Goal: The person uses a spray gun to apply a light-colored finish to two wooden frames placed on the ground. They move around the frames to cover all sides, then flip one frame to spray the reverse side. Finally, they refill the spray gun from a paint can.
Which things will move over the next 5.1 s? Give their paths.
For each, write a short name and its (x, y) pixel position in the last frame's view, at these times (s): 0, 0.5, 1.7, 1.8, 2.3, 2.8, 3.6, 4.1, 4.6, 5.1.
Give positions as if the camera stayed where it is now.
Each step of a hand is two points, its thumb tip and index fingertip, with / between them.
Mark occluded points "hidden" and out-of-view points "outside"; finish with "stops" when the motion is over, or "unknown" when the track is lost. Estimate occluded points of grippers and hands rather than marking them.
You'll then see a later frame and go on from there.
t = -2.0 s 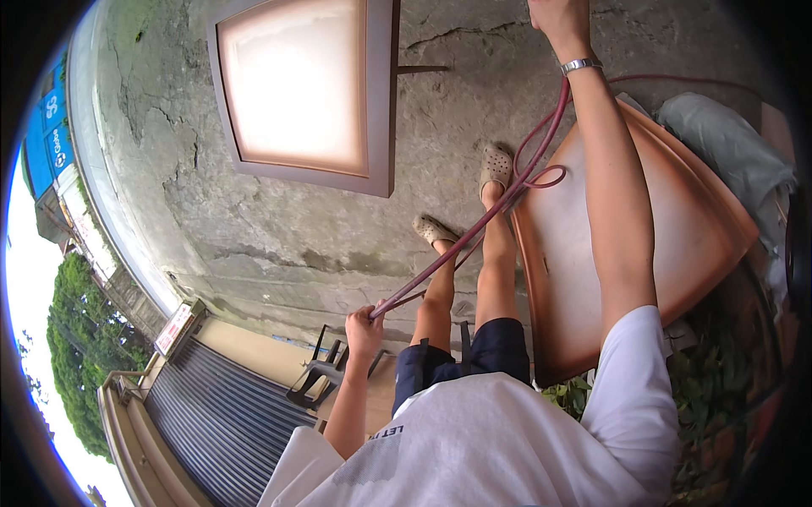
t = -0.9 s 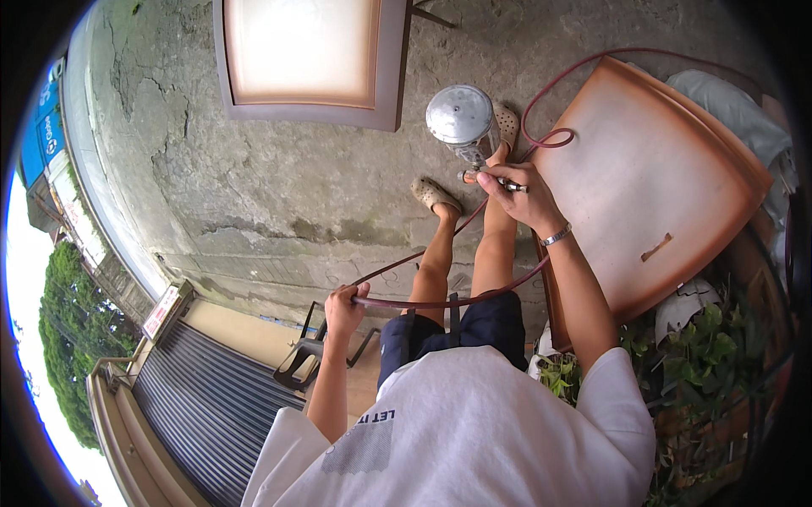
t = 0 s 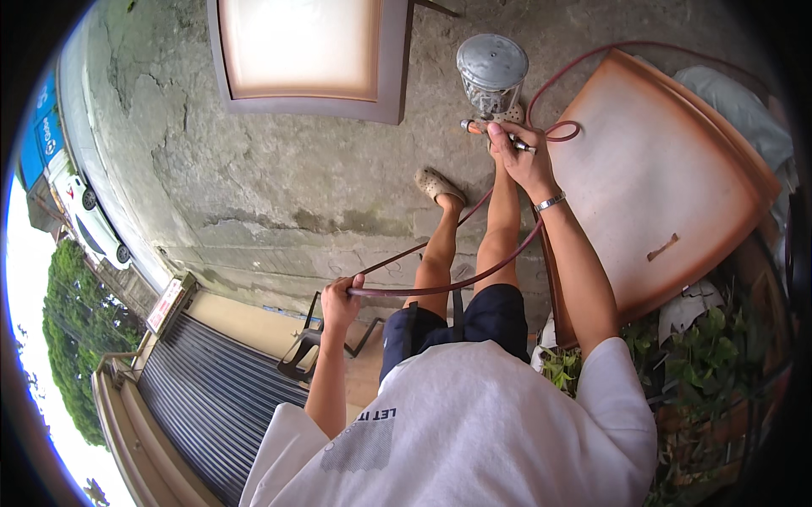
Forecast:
metal spray gun with paint cup: (492, 112) (502, 26) outside outside (500, 105) (512, 3) outside (511, 28) (464, 157) outside
red air hose: (457, 285) (484, 238) (502, 169) (495, 200) (471, 291) (497, 243) (512, 146) (476, 264) (456, 316) (501, 138)
left hand: (362, 276)/(354, 290) (369, 266)/(362, 278) (376, 252)/(371, 271) (372, 256)/(368, 275) (372, 278)/(363, 293) (381, 270)/(372, 287) (384, 240)/(379, 262) (363, 267)/(358, 288) (368, 277)/(359, 294) (385, 248)/(381, 268)
right hand: (488, 125)/(482, 130) (500, 35)/(497, 48) outside outside (497, 120)/(490, 123) (509, 14)/(504, 25) outside (510, 45)/(507, 53) (469, 173)/(472, 174) unknown

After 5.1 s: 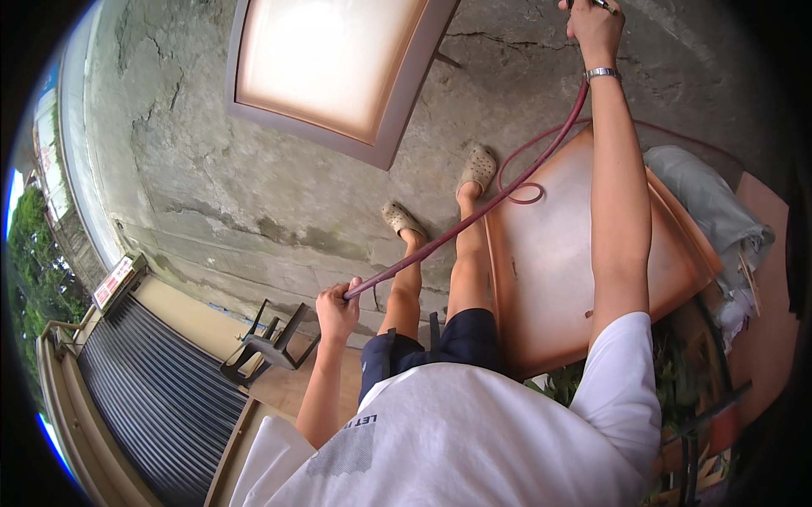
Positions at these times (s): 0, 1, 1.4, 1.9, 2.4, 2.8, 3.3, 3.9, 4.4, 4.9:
metal spray gun with paint cup: (599, 4) (465, 184) (544, 10) (638, 94) (543, 351) (291, 445) (271, 417) (296, 350) (236, 231) (213, 193)
red air hose: (480, 214) (432, 330) (477, 224) (461, 267) (390, 327) (281, 348) (232, 337) (225, 311) (188, 227) (183, 223)
left hand: (358, 281)/(351, 297) (342, 295)/(333, 308) (358, 276)/(348, 291) (337, 248)/(331, 249) (334, 256)/(333, 245) (263, 259)/(263, 252) (206, 266)/(203, 260) (198, 262)/(196, 252) (164, 198)/(163, 188) (162, 199)/(158, 189)
right hand: outside (465, 197)/(465, 198) (560, 5)/(544, 16) (618, 103)/(601, 87) (488, 378)/(492, 312) (273, 440)/(289, 407) (254, 411)/(262, 386) (285, 350)/(297, 332) (227, 231)/(238, 218) (206, 199)/(211, 192)

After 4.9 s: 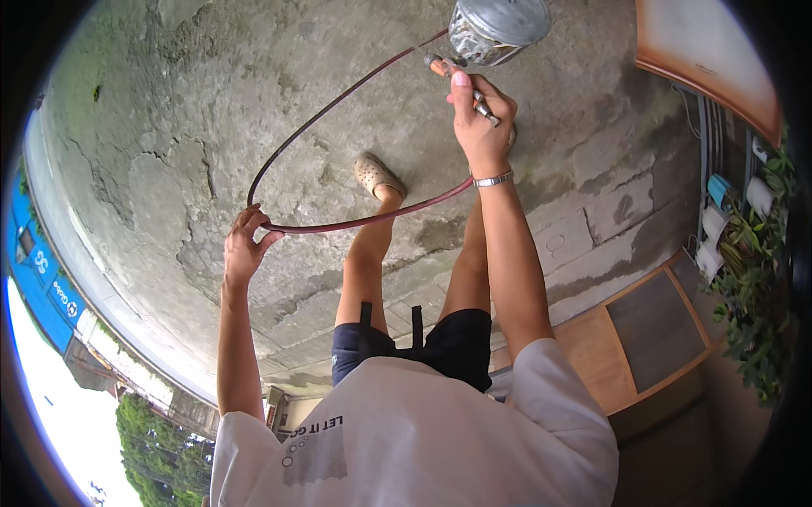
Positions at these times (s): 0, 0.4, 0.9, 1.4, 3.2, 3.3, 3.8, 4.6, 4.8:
metal spray gun with paint cup: (469, 53) (606, 23) (695, 47) (654, 48) (563, 27) (574, 28) (452, 47) (727, 73) (711, 67)
red air hose: (374, 218) (477, 164) (594, 112) (568, 155) (406, 193) (409, 191) (367, 212) (627, 124) (618, 147)
left hand: (282, 235)/(266, 222) (340, 203)/(320, 192) (435, 153)/(420, 146) (408, 172)/(398, 163) (285, 216)/(277, 201) (286, 215)/(278, 201) (276, 215)/(268, 199) (451, 165)/(441, 150) (438, 170)/(433, 158)
right hand: (456, 72)/(449, 71) (600, 29)/(582, 32) (690, 42)/(671, 32) (654, 55)/(634, 54) (539, 36)/(524, 37) (558, 36)/(541, 36) (439, 65)/(430, 66) (721, 65)/(699, 59) (709, 70)/(687, 64)

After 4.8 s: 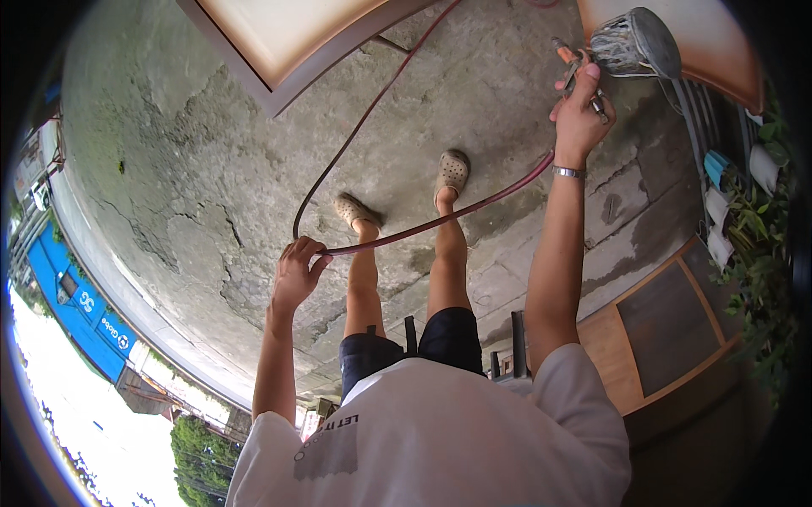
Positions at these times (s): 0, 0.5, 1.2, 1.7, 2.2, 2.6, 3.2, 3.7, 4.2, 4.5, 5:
metal spray gun with paint cup: (599, 53) (623, 44) (380, 99) outside (364, 68) (226, 188) outside (474, 56) (268, 201) (492, 61) hidden
red air hose: (444, 219) (457, 232) (327, 285) (384, 224) (314, 275) (270, 289) (353, 243) (352, 271) (299, 296) (378, 264) (574, 174)
left hand: (329, 258)/(323, 251) (339, 264)/(330, 257) (275, 266)/(270, 257) (301, 252)/(297, 244) (273, 261)/(270, 252) (259, 262)/(256, 253) (287, 251)/(284, 241) (291, 264)/(288, 256) (276, 270)/(273, 260) (307, 259)/(303, 249) (402, 218)/(393, 213)
right hand: (589, 63)/(567, 65) (609, 49)/(586, 64) (363, 129)/(371, 127) outside/(579, 2) (342, 91)/(360, 97) (217, 215)/(227, 211) outside/(487, 24) (454, 67)/(457, 69) (261, 228)/(278, 226) (473, 83)/(472, 90) unknown

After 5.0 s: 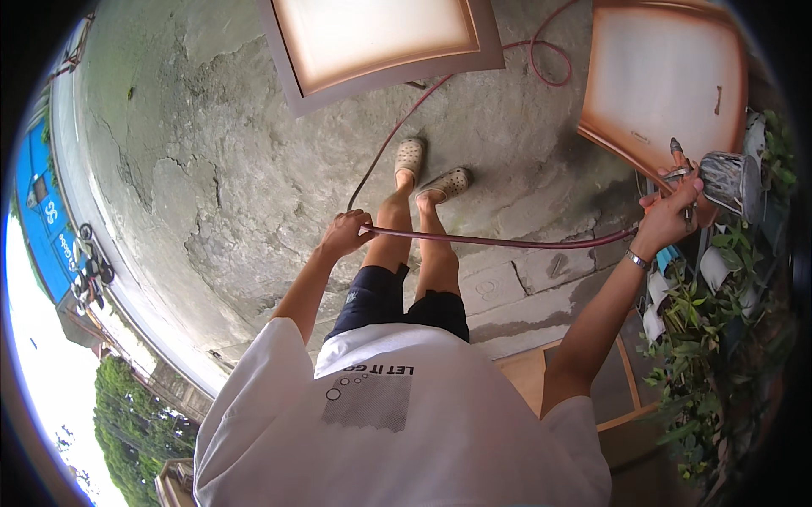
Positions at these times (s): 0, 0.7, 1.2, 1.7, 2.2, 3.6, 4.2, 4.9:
metal spray gun with paint cup: (702, 177) hidden hidden hidden (599, 42) outside hidden (582, 1)
red air hose: (501, 242) (616, 164) (626, 38) (621, 56) (626, 182) (617, 166) (600, 10) (637, 138)
left hand: (374, 233)/(368, 227) (464, 200)/(456, 193) (519, 168)/(508, 166) (521, 183)/(511, 181) (517, 227)/(510, 210) (522, 226)/(512, 211) (544, 171)/(528, 162) (551, 209)/(541, 196)

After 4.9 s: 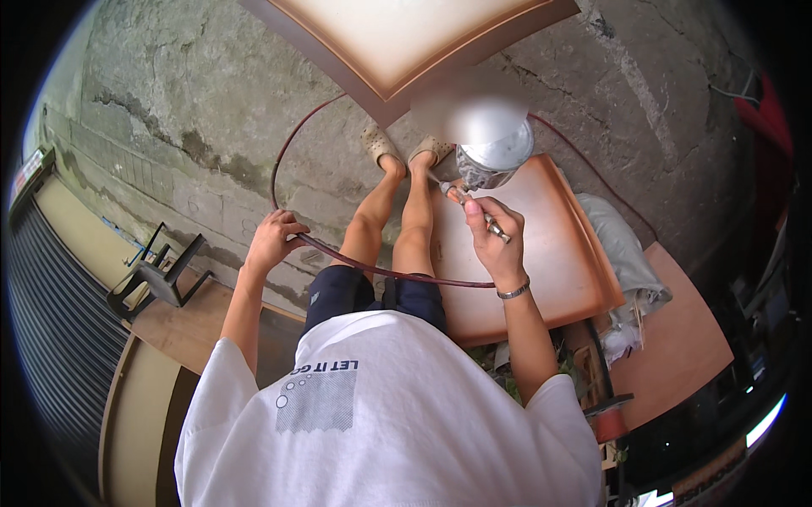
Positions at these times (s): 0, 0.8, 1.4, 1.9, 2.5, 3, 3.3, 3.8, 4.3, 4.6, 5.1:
metal spray gun with paint cup: (476, 177) (677, 73) hidden hidden hidden hidden hidden outside hidden hidden hidden
red air hose: (393, 274) (515, 203) (653, 208) (709, 118) (723, 45) hidden (704, 20) (735, 104) hidden hidden (741, 89)
left hand: (305, 244)/(306, 230) (361, 236)/(356, 225) (430, 184)/(417, 186) (521, 148)/(510, 156) (584, 133)/(577, 141) (630, 113)/(620, 121) (636, 152)/(630, 160) (635, 173)/(633, 180) (662, 109)/(660, 123) (666, 106)/(663, 120) (662, 168)/(652, 178)
right hand: (466, 204)/(465, 199) (672, 74)/(654, 77) unknown

